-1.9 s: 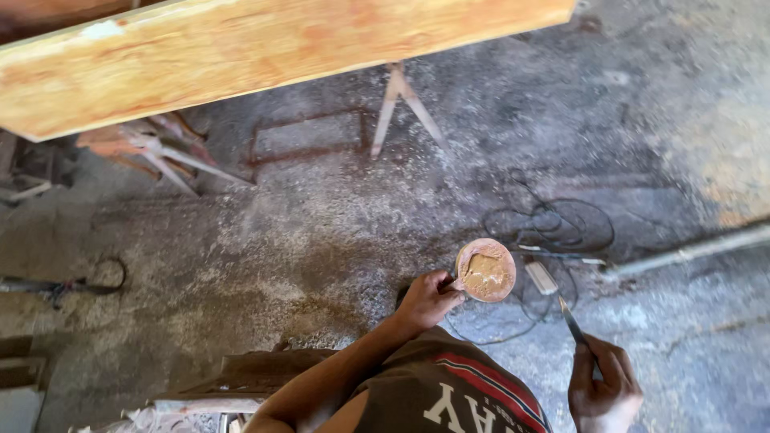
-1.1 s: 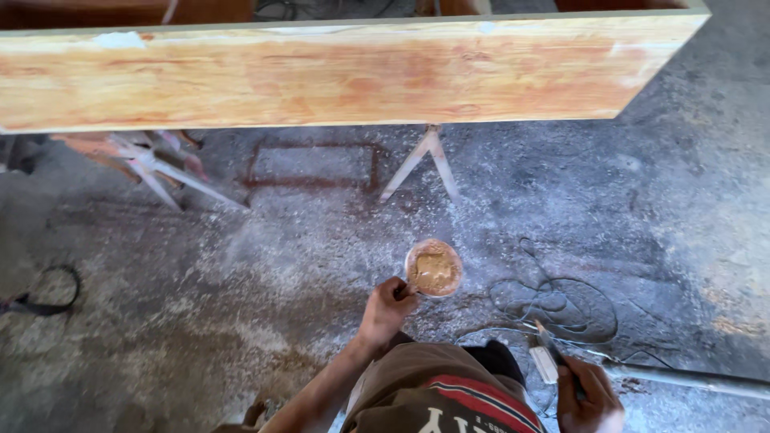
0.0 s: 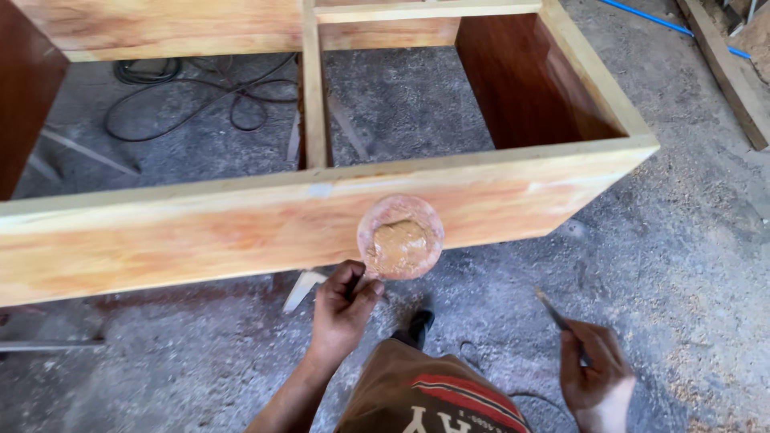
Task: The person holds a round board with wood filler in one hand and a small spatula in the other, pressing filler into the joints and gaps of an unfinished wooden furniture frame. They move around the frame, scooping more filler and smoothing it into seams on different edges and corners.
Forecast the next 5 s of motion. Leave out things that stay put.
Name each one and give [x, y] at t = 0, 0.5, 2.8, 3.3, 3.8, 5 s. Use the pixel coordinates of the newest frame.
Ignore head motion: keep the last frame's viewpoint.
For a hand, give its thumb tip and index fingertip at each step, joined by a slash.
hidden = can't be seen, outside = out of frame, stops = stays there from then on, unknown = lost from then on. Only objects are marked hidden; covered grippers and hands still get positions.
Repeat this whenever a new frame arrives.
round wooden paddle board with filler: [401, 238] [469, 85] [496, 75] [470, 91] [509, 79] [569, 216]
small metal spatula: [557, 318] [664, 156] hidden [596, 117] [648, 108] [576, 63]
left hand: [377, 286]/[374, 285] [460, 135]/[454, 134] [503, 123]/[487, 132] [479, 141]/[471, 138] [535, 126]/[534, 132] [622, 236]/[611, 239]
right hand: [570, 334]/[571, 321] [658, 164]/[670, 162] unknown

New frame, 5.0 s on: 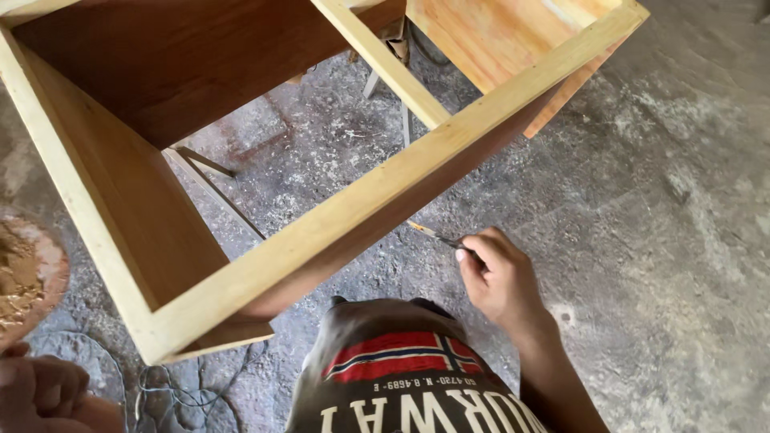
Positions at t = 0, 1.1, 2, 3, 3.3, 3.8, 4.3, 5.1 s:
round wooden paddle board with filler: [22, 279] [405, 258] [557, 108] [607, 107] [600, 120] [584, 142] [622, 120] [628, 94]
small metal spatula: [443, 239] [572, 247] [626, 122] [587, 134] [597, 113] [595, 101] [667, 103] [640, 89]
left hand: [17, 361]/[35, 355] [413, 316]/[404, 319] [586, 145]/[581, 155] [654, 136]/[639, 140] [649, 144]/[632, 152] [626, 171]/[618, 175] [641, 157]/[637, 157] [654, 123]/[655, 124]
right hand: [462, 252]/[465, 245] [591, 261]/[592, 254] [629, 136]/[626, 135] [584, 127]/[585, 122] [598, 108]/[595, 108] [603, 103]/[601, 95] [682, 101]/[679, 95] [645, 84]/[641, 86]

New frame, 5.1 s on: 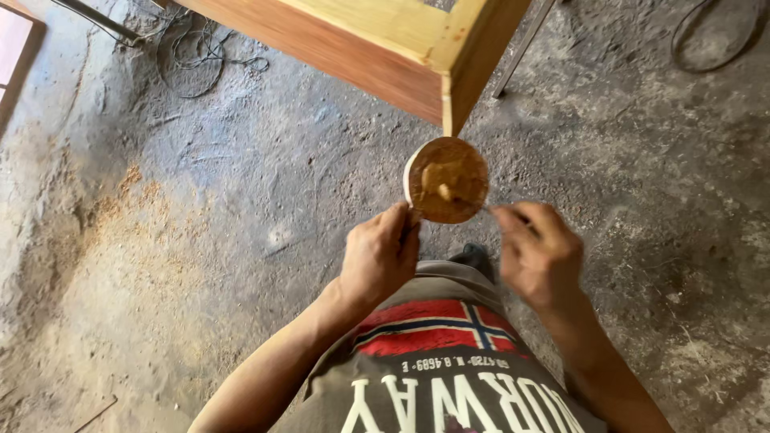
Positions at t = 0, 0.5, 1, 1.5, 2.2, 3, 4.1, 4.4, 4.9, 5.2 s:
round wooden paddle board with filler: [446, 180] [399, 169] [386, 181] [388, 184] [385, 185] [378, 182] [374, 180] [367, 178] [375, 174] [376, 173]
small metal spatula: [493, 209] [482, 121] [476, 94] [472, 102] [476, 119] [466, 103] [453, 121] [435, 135] [457, 127] [482, 107]
left hand: [415, 224]/[407, 223] [385, 221]/[378, 222] [374, 234]/[367, 232] [373, 236]/[366, 232] [371, 236]/[363, 231] [364, 235]/[356, 226] [359, 231]/[353, 225] [354, 231]/[347, 226] [360, 226]/[353, 221] [359, 226]/[353, 222]
right hand: [510, 216]/[495, 208] [489, 128]/[485, 117] [472, 79]/[479, 66] [471, 108]/[469, 85] [481, 120]/[472, 107] [465, 107]/[461, 87] [451, 140]/[456, 122] [434, 161]/[440, 139] [452, 134]/[455, 111] [476, 103]/[486, 82]

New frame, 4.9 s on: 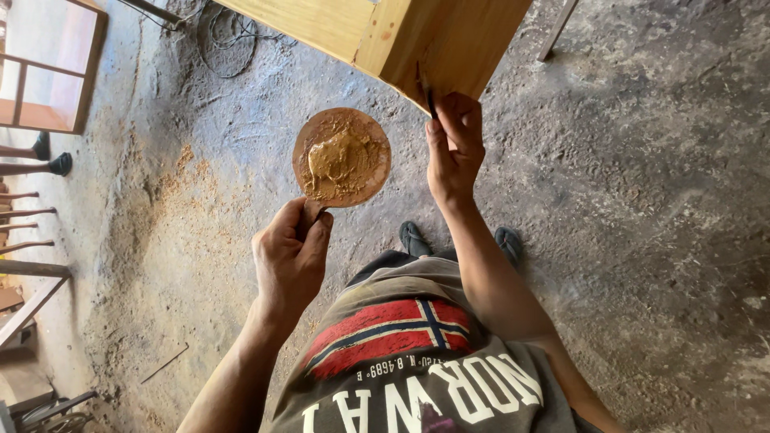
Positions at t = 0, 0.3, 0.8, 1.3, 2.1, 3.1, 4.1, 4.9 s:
round wooden paddle board with filler: [342, 158] [341, 157] [342, 159] [339, 159] [339, 155] [331, 144] [369, 150] [298, 27]
small metal spatula: [431, 101] [461, 76] [438, 85] [466, 41] [406, 118] [465, 93] [373, 179] [469, 173]
left hand: [323, 215]/[318, 209] [322, 215]/[317, 211] [324, 217]/[318, 209] [322, 217]/[317, 215] [319, 214]/[314, 209] [303, 189]/[302, 182] [343, 200]/[339, 184] [287, 120]/[282, 114]
right hand: [425, 110]/[427, 82] [453, 71]/[464, 44] [438, 82]/[437, 64] [470, 49]/[464, 15] [417, 123]/[410, 103] [486, 97]/[455, 69] [400, 214]/[377, 184] [472, 204]/[475, 183]

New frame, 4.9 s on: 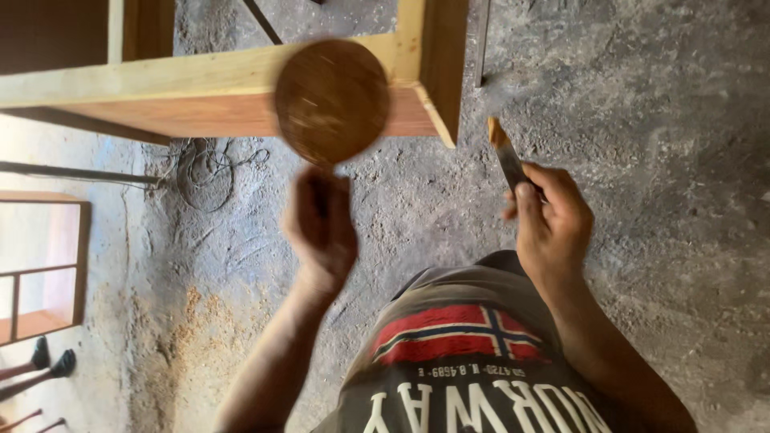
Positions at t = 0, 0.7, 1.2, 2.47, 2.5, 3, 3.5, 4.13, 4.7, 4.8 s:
round wooden paddle board with filler: [331, 101] outside outside outside outside outside outside stops
small metal spatula: [508, 159] [438, 124] [439, 128] [451, 107] [454, 109] [438, 106] [459, 129] [439, 111] [459, 117] [460, 117]
left hand: [340, 179]/[335, 176] outside outside stops
right hand: [522, 183]/[517, 164] [435, 149]/[436, 122] [437, 153]/[437, 124] [447, 125]/[449, 107] [449, 127]/[452, 107] [436, 131]/[430, 104] [467, 137]/[453, 119] [434, 113]/[427, 97] [462, 131]/[454, 109] [461, 133]/[457, 109]

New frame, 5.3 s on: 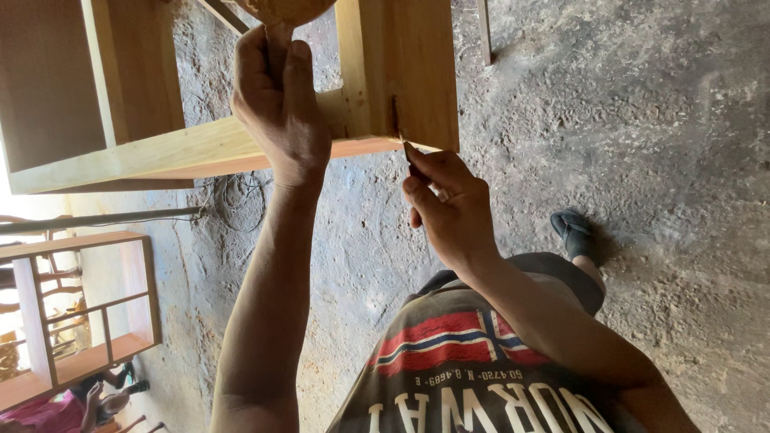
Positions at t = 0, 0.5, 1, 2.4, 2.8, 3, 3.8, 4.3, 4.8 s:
round wooden paddle board with filler: [284, 10] [286, 10] [290, 14] hidden [260, 51] [279, 24] [276, 13] outside outside
small metal spatula: [407, 153] [434, 163] [398, 173] [438, 143] [419, 164] [440, 164] [389, 172] [403, 187] [416, 182]
right hand: [408, 181]/[403, 148] [436, 189]/[433, 155] [395, 204]/[396, 168] [437, 138]/[389, 143] [413, 152]/[377, 151] [438, 156]/[431, 131] [386, 196]/[392, 169] [399, 184]/[399, 157] [419, 193]/[413, 167]

